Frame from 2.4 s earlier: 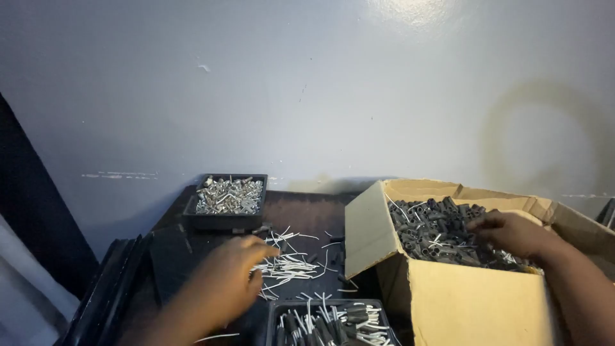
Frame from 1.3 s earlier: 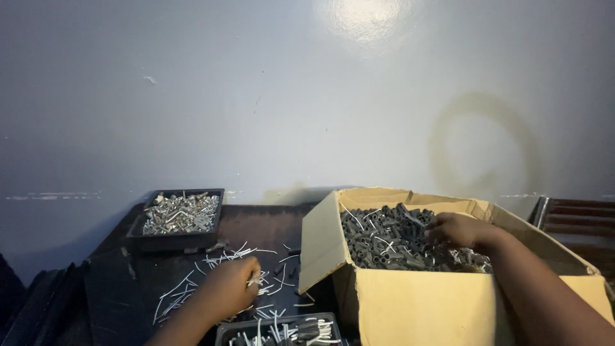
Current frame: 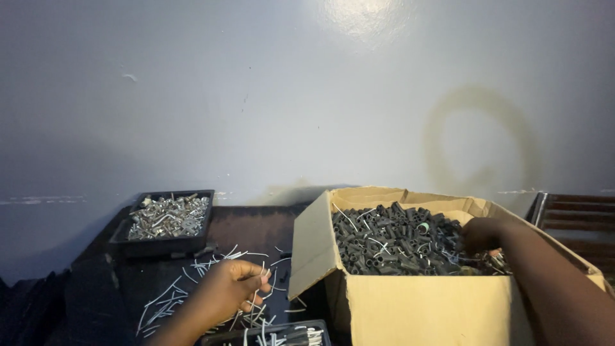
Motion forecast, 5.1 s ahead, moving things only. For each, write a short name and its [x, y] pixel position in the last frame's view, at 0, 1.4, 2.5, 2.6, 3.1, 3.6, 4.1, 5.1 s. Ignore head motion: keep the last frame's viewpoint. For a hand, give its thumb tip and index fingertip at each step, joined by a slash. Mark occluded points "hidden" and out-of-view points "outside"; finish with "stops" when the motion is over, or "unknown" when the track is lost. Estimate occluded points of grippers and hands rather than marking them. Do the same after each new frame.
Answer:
small bunch of white wires: [259, 281] hidden hidden hidden hidden [392, 230] [387, 231] [384, 210]
left hand: [266, 275]/[270, 284] [252, 270]/[246, 278] [365, 220]/[362, 223] [367, 219]/[364, 224] [372, 226]/[368, 232] [390, 214]/[391, 217] [390, 210]/[388, 214] [388, 193]/[389, 193]
right hand: [469, 252]/[467, 250] [453, 233]/[452, 219] [446, 209]/[452, 199] [449, 218]/[456, 202] [454, 249]/[457, 247] [445, 263]/[453, 241] [446, 248]/[441, 248] [385, 212]/[385, 217]

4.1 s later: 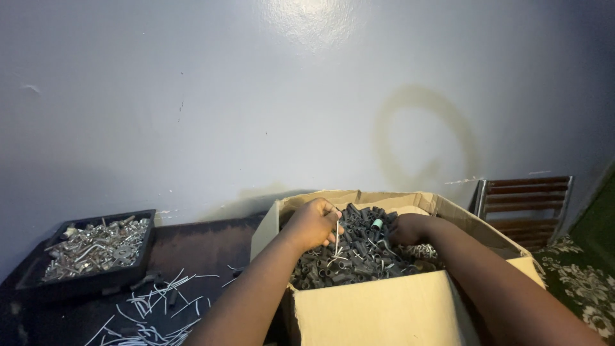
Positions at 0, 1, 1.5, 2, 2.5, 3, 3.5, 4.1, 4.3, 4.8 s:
small bunch of white wires: [337, 235] [330, 215] [321, 210] [317, 198] [327, 205] [328, 201] [331, 204] hidden hidden hidden
short black rubber sleeve: hidden hidden hidden hidden [335, 199] [340, 192] [339, 195] [330, 198] [307, 205] [202, 302]
bent white wire: hidden hidden hidden hidden [362, 192] [366, 189] [365, 192] [361, 192] [370, 211] [222, 289]
left hand: [338, 214]/[338, 217] [332, 198]/[334, 198] [326, 200]/[330, 200] [316, 200]/[326, 201] [325, 208]/[328, 205] [323, 206]/[335, 203] [328, 215]/[338, 218] [341, 211]/[345, 195] [305, 215]/[322, 201] [194, 307]/[209, 292]
right hand: [398, 244]/[394, 243] [330, 218]/[332, 222] [321, 227]/[321, 225] [357, 246]/[358, 241] [342, 197]/[342, 191] [347, 191]/[346, 182] [348, 194]/[346, 187] [349, 195]/[339, 179] [366, 189]/[354, 167] [235, 255]/[245, 251]

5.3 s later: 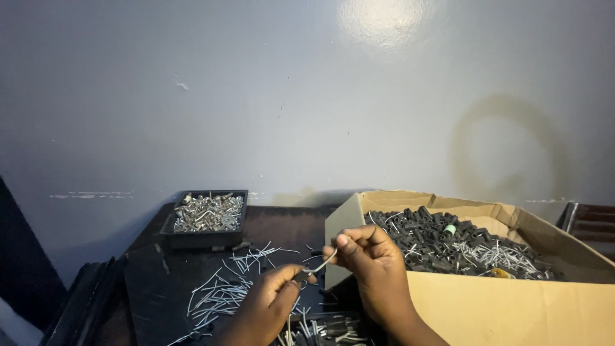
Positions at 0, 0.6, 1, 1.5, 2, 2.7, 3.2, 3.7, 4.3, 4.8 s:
bent white wire: [324, 262] [326, 246] [328, 257] [320, 274] [315, 283] hidden hidden hidden hidden hidden
left hand: [298, 280]/[320, 282] [310, 279]/[325, 268] [312, 279]/[321, 271] [314, 285]/[304, 294] [319, 292]/[305, 296] outside/[292, 343] outside [318, 310]/[306, 283] [475, 272]/[439, 251] [445, 260]/[420, 262]
right hand: [342, 242]/[345, 240] [354, 234]/[359, 242] [345, 252]/[357, 250] [335, 280]/[349, 278] [316, 288]/[328, 287] [392, 233]/[388, 216] [418, 240]/[413, 232] [491, 229]/[476, 227] [499, 257]/[489, 251] [483, 265]/[466, 246]

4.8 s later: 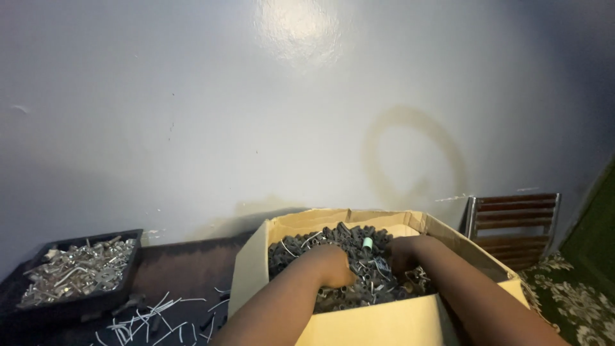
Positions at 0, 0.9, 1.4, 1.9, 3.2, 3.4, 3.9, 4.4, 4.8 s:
left hand: [357, 280]/[334, 287] [357, 254]/[353, 250] [350, 262]/[352, 267] [348, 262]/[352, 268] [353, 261]/[352, 266] [353, 261]/[350, 267] [347, 257]/[351, 265] stops
right hand: [398, 274]/[384, 255] [396, 266]/[391, 253] [410, 262]/[399, 245] [388, 273]/[388, 255] [381, 232]/[388, 242] [384, 258]/[396, 253] [388, 209]/[384, 238] [406, 251]/[381, 234] [397, 257]/[394, 249]

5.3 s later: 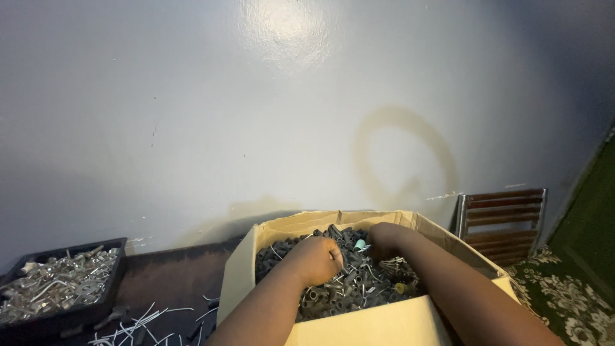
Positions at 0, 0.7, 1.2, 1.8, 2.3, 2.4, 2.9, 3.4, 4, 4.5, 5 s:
short black rubber sleeve: hidden hidden hidden [204, 292] [188, 323] [193, 323] [206, 322] [187, 322] [213, 318] [190, 318] [188, 322]
small bunch of white wires: hidden hidden [372, 210] [226, 301] [207, 334] [214, 331] [219, 341] [202, 337] [225, 332] [210, 335] [207, 333]
left hand: [336, 263]/[340, 273] [336, 263]/[341, 269] [342, 239]/[342, 228] [192, 278]/[211, 280] [172, 313]/[200, 312] [177, 313]/[206, 307] [191, 319]/[209, 308] [172, 318]/[191, 306] [198, 326]/[212, 312] [175, 316]/[191, 304] [174, 317]/[188, 312]
right hand: [373, 266]/[374, 256] [377, 248]/[384, 250] [368, 216]/[374, 229] [233, 314]/[217, 305] outside/[210, 332] outside/[215, 330] outside/[231, 345] [224, 345]/[199, 328] [213, 338]/[209, 330] [224, 324]/[225, 337] outside/[202, 329]

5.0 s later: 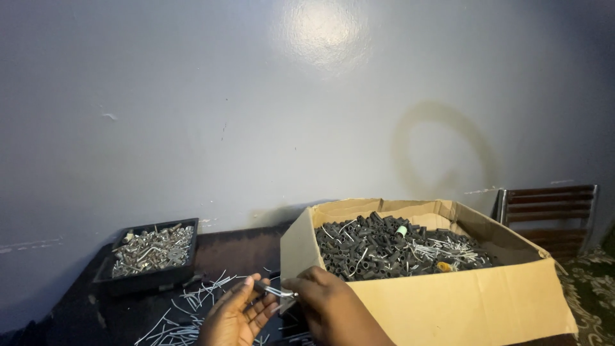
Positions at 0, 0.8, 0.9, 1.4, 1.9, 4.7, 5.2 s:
short black rubber sleeve: [259, 285] [257, 281] [257, 281] [261, 277] [271, 282] hidden hidden
small bunch of white wires: [280, 292] [277, 285] [277, 285] [279, 282] [292, 284] hidden hidden
left hand: [249, 280]/[258, 278] [246, 277]/[255, 273] [245, 277]/[254, 272] [249, 275]/[256, 268] [260, 282]/[265, 274] outside/[217, 330] [225, 332]/[231, 314]
right hand: [300, 299]/[281, 284] [303, 292]/[285, 286] [299, 293]/[285, 287] [303, 295]/[291, 287] [294, 287]/[288, 281] unknown

